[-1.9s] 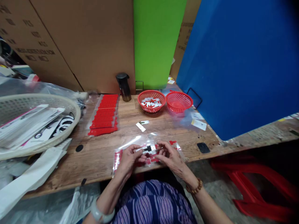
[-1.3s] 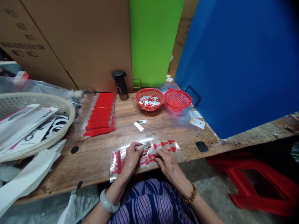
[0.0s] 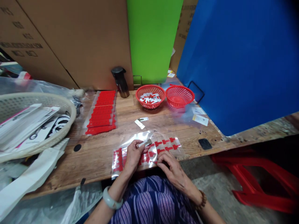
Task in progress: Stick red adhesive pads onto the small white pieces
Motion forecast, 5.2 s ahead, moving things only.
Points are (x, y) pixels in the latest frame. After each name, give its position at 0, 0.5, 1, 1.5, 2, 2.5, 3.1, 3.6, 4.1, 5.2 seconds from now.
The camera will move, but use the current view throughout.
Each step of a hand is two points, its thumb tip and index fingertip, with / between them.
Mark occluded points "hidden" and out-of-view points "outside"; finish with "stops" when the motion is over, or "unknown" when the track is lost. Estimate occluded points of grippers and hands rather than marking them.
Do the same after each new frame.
small white piece with dark end: (145, 143) (146, 153) (147, 156) (148, 156) (148, 155) (147, 154) (148, 155) (148, 155) (145, 154) (139, 156)
red adhesive pad: (156, 162) (156, 154) (152, 157) (152, 157) (153, 156) (152, 154) (153, 155) (153, 156) (150, 154) (144, 156)
left hand: (147, 144)/(143, 142) (149, 155)/(146, 148) (152, 160)/(148, 153) (152, 160)/(149, 153) (154, 158)/(149, 152) (152, 155)/(147, 150) (152, 157)/(147, 152) (154, 157)/(148, 152) (150, 155)/(145, 152) (144, 156)/(142, 152)
right hand: (161, 162)/(160, 166) (161, 153)/(163, 156) (158, 156)/(159, 158) (158, 156)/(158, 158) (158, 156)/(158, 158) (157, 156)/(157, 158) (158, 154)/(158, 156) (159, 154)/(157, 156) (156, 153)/(154, 153) (145, 151)/(147, 154)

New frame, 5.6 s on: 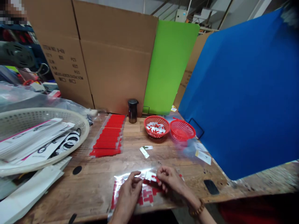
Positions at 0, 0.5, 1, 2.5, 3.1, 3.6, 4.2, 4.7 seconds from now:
small white piece with dark end: (144, 152) (144, 152) (142, 152) (148, 186) (140, 168) stops
clear sheet of red adhesive pads: (148, 189) (150, 185) (154, 186) (154, 182) stops
left hand: (145, 181)/(144, 176) (150, 192)/(153, 179) (153, 192)/(156, 178) (149, 184)/(147, 182) (141, 169)/(139, 166) (143, 166)/(139, 164) (142, 166)/(139, 164) (141, 169)/(140, 165)
right hand: (156, 173)/(158, 177) (151, 145)/(151, 143) (145, 152)/(145, 152) (156, 189)/(152, 183) (155, 172)/(153, 173) (154, 172)/(152, 172) (154, 175)/(153, 179) (157, 174)/(158, 177)

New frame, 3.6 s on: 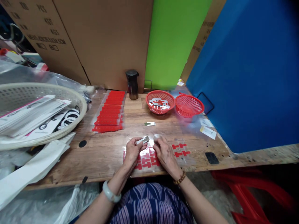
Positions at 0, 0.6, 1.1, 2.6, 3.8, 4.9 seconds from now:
small white piece with dark end: (143, 141) (143, 140) (143, 142) (151, 154) stops
red adhesive pad: hidden (151, 148) (156, 147) (154, 155) stops
left hand: (145, 141)/(142, 139) (145, 141)/(142, 139) (144, 143)/(142, 139) (154, 155)/(153, 150) stops
right hand: (157, 146)/(154, 146) (156, 148)/(155, 152) (159, 148)/(160, 150) (160, 154)/(160, 156) stops

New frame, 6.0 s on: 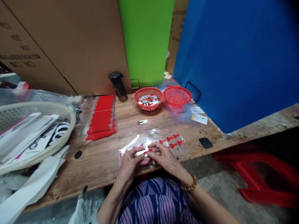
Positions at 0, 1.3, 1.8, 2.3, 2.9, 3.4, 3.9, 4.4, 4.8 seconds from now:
small white piece with dark end: (143, 152) (138, 152) (139, 153) (138, 153) (140, 147) hidden hidden hidden hidden
small white piece with dark end: (143, 122) (143, 122) (143, 122) (143, 122) (143, 122) (143, 122) (141, 122) (137, 141) (145, 150)
red adhesive pad: (148, 151) (142, 150) (144, 151) (143, 151) (144, 146) hidden hidden hidden hidden
left hand: (147, 155)/(144, 149) (142, 152)/(140, 148) (145, 152)/(141, 150) (143, 151)/(141, 149) (137, 146)/(137, 145) (134, 148)/(137, 147) (134, 149)/(136, 147) (137, 144)/(138, 145) (143, 151)/(144, 156)
right hand: (148, 152)/(148, 150) (144, 152)/(143, 148) (146, 148)/(144, 150) (142, 151)/(145, 150) (144, 141)/(148, 142) (143, 120)/(143, 119) (142, 123)/(142, 121) (137, 144)/(142, 144) (146, 150)/(145, 143)

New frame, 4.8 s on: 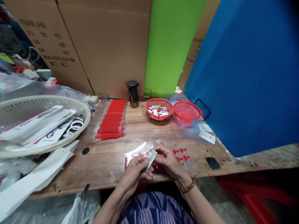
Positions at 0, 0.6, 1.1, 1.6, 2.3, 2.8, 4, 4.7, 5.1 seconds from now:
small white piece with dark end: (151, 159) (155, 163) (144, 154) (146, 153) (145, 154) (145, 154) (151, 163) stops
left hand: (151, 158)/(151, 164) (155, 162)/(157, 163) (144, 155)/(143, 155) (148, 153)/(145, 154) (149, 155)/(146, 153) (147, 155)/(145, 152) (155, 167)/(154, 159) (156, 166)/(154, 158) (157, 166)/(154, 158)
right hand: (155, 158)/(153, 151) (159, 161)/(159, 157) (163, 159)/(161, 160) (159, 159)/(158, 160) (160, 159)/(158, 161) (160, 163)/(159, 166) (161, 162)/(161, 164) stops

